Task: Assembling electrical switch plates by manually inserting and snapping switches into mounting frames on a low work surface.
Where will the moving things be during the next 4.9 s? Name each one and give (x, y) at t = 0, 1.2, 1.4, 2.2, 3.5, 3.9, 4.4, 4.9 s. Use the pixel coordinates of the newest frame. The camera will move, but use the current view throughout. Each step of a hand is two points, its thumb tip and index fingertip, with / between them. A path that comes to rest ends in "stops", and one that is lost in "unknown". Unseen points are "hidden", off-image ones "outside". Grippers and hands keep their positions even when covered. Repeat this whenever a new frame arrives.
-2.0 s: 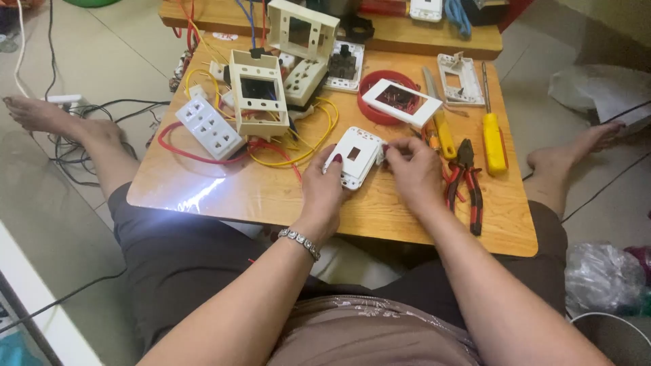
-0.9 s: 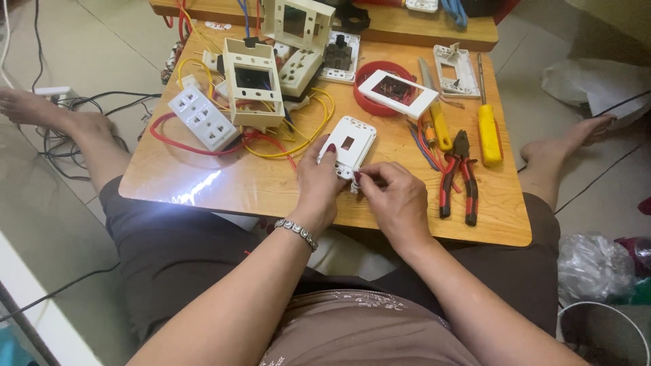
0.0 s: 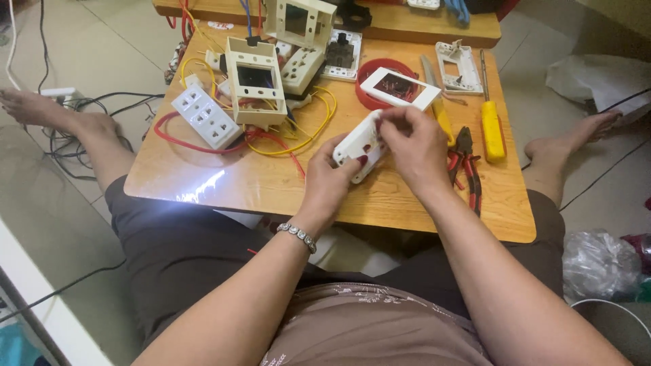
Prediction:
small white cleaning wad: (377, 122) (343, 154) (343, 153) (386, 120) (386, 120) (394, 125) (402, 125) (398, 140)
left hand: (364, 160)/(350, 134) (361, 166)/(362, 157) (358, 167)/(361, 157) (369, 169)/(362, 152) stops
right hand: (382, 129)/(380, 118) (353, 163)/(349, 159) (351, 162)/(351, 158) (392, 126)/(390, 121) (392, 124)/(389, 120) (402, 123)/(403, 118) (414, 121)/(412, 118) (406, 138)/(401, 131)

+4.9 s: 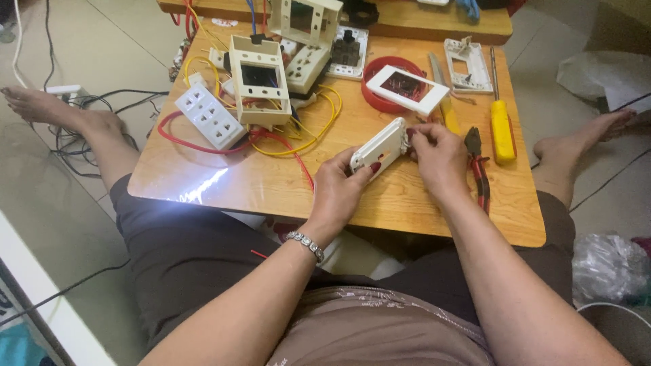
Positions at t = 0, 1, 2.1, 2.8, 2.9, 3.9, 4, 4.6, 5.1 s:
small white cleaning wad: (406, 140) (396, 118) (403, 142) (397, 138) (395, 140) (388, 129) (389, 132) (393, 135) (398, 137)
left hand: (375, 170)/(370, 150) (371, 163)/(364, 147) (369, 167)/(363, 149) (364, 162)/(350, 135) stops
right hand: (415, 138)/(409, 131) (406, 121)/(407, 108) (416, 143)/(409, 137) (403, 139)/(402, 136) (401, 143)/(400, 138) (392, 132)/(389, 126) (395, 136)/(391, 130) (398, 139)/(396, 133) (403, 140)/(401, 135)

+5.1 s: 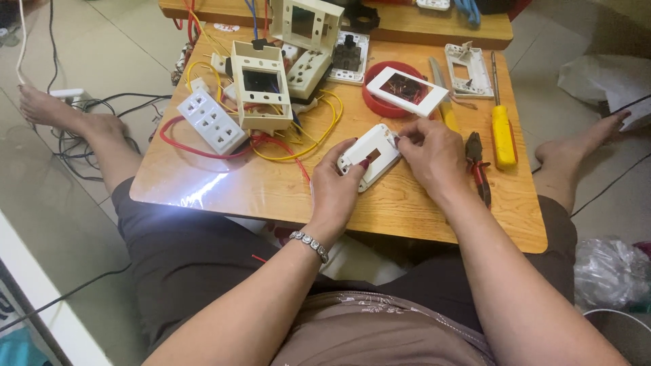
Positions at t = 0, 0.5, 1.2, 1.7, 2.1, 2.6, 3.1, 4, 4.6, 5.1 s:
white mounting frame with small rectangular hole: (370, 156) (371, 156) (367, 152) (368, 151) (363, 152) (368, 152) (354, 90) (325, 75) stops
small white cleaning wad: (397, 140) (398, 145) (392, 158) (349, 172) (342, 172) (354, 178) (394, 156) (382, 159) (376, 161) (372, 160)
left hand: (366, 167)/(353, 140) (365, 167)/(353, 140) (358, 159)/(350, 140) (341, 148)/(347, 143) (325, 140)/(343, 145) (345, 154)/(346, 143) (330, 107)/(329, 107) (319, 93)/(309, 95) (336, 101)/(322, 100) (337, 106)/(326, 104)
right hand: (402, 143)/(400, 138) (404, 149)/(404, 143) (398, 159)/(399, 154) (355, 184)/(347, 179) (351, 176)/(346, 172) (359, 188)/(366, 183) (403, 163)/(402, 156) (389, 166)/(390, 162) (381, 169)/(384, 165) (375, 168)/(379, 164)

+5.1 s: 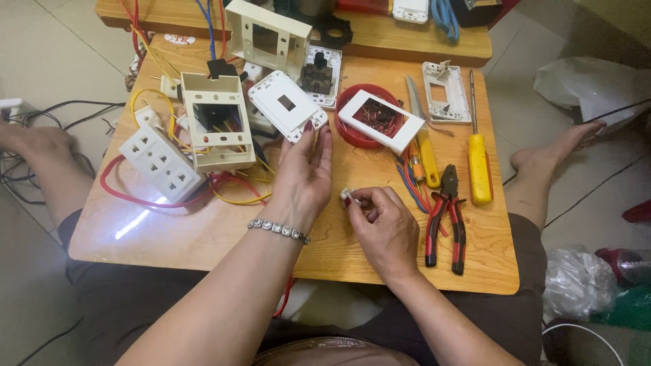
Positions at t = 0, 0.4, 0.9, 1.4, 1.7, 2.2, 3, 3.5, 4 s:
white mounting frame with small rectangular hole: (288, 105) (281, 91) (275, 85) (266, 78) stops
white switch and socket plate with black back: (320, 75) (320, 75) (320, 75) (320, 75) (328, 69) (335, 77) (348, 75) (370, 61) (322, 131)
left hand: (307, 129)/(295, 122) (304, 114)/(290, 108) (300, 95)/(306, 95) (351, 89)/(349, 83) (351, 92)/(346, 70) (339, 87)/(340, 77) (335, 86)/(337, 62) (359, 81)/(360, 48) (299, 143)/(310, 124)

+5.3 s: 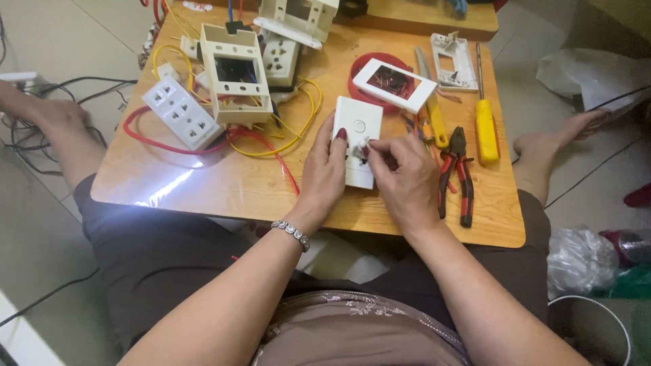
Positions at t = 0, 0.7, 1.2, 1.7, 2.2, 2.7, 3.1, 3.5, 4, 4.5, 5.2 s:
small white cleaning wad: (362, 150) (364, 152) (345, 104) (365, 116) (361, 120) (357, 123) (351, 139) (352, 145) (364, 141) (366, 140) (346, 148)
left hand: (342, 132)/(337, 110) (343, 133)/(338, 111) (347, 139)/(345, 118) (346, 136)/(345, 114) (330, 123)/(341, 122) (341, 127)/(339, 115) (340, 126)/(339, 112) (339, 126)/(340, 112) (338, 123)/(336, 113) (331, 123)/(335, 113) (328, 120)/(334, 114)
right hand: (370, 153)/(371, 146) (371, 157)/(373, 154) (353, 109)/(352, 104) (373, 115)/(368, 112) (352, 138)/(349, 135) (361, 131)/(362, 125) (353, 141)/(356, 136) (357, 146)/(358, 145) (371, 137)/(372, 137) (374, 138)/(375, 135) (350, 147)/(351, 142)

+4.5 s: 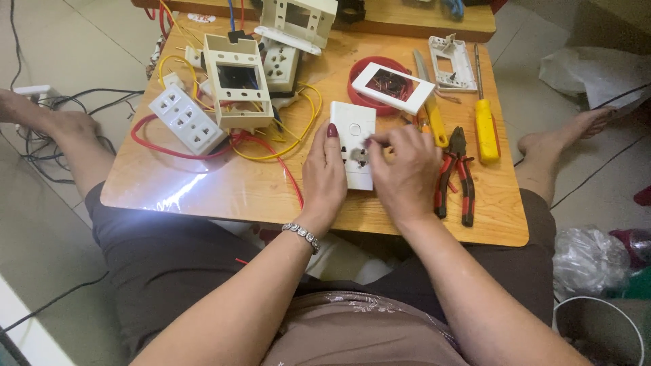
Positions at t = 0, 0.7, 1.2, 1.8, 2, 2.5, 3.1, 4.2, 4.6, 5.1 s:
small white cleaning wad: (366, 143) (346, 151) (376, 117) (361, 138) (350, 152) (342, 130) (333, 137) (334, 176) (362, 125) (364, 167)
white switch and socket plate with black back: (352, 144) (353, 142) (358, 146) (350, 141) (345, 139) (351, 144) (346, 143) (336, 133) (344, 141) (339, 139)
left hand: (331, 128)/(334, 118) (328, 125)/(334, 119) (335, 127)/(337, 119) (333, 127)/(336, 122) (330, 125)/(332, 118) (313, 118)/(343, 128) (319, 125)/(337, 126) (331, 129)/(325, 120) (338, 132)/(336, 122) (331, 130)/(330, 121)
right hand: (373, 141)/(374, 138) (350, 151)/(351, 146) (384, 123)/(386, 119) (366, 138)/(367, 132) (356, 155)/(355, 151) (351, 127)/(347, 124) (344, 137)/(339, 135) (341, 179)/(339, 174) (366, 124)/(365, 119) (368, 172)/(369, 168)

